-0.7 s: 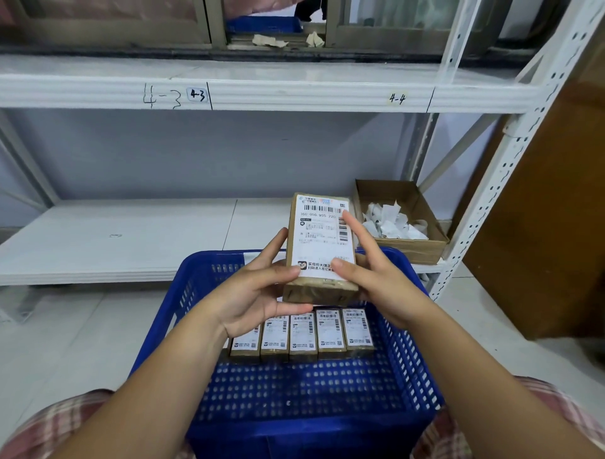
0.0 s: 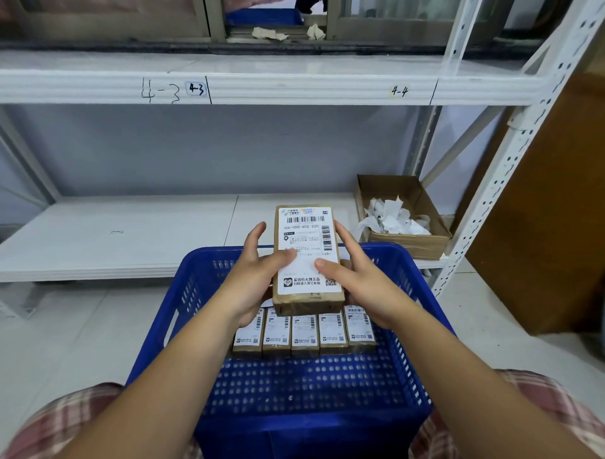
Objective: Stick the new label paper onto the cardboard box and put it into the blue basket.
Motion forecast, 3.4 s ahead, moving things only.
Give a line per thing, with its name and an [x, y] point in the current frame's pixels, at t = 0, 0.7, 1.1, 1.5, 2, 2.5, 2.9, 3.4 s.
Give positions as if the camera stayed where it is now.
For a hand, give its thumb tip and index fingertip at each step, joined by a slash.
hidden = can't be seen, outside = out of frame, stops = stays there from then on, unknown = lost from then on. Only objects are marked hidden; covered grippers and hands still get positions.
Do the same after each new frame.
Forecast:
small cardboard box with white shipping label: [307, 257] [300, 293] [322, 264] [290, 311] [241, 366] [219, 384] [211, 373] [211, 376]
left hand: [294, 251]/[269, 219] [261, 241]/[283, 254] [307, 266]/[294, 254] [277, 314]/[276, 300] [231, 366]/[228, 365] [211, 376]/[206, 381] [218, 377]/[212, 374] [220, 389]/[203, 376]
right hand: [312, 261]/[328, 219] [302, 275]/[306, 248] [335, 248]/[341, 251] [294, 328]/[307, 310] [248, 379]/[249, 376] [228, 402]/[225, 398] [219, 395]/[220, 376] [243, 398]/[241, 403]

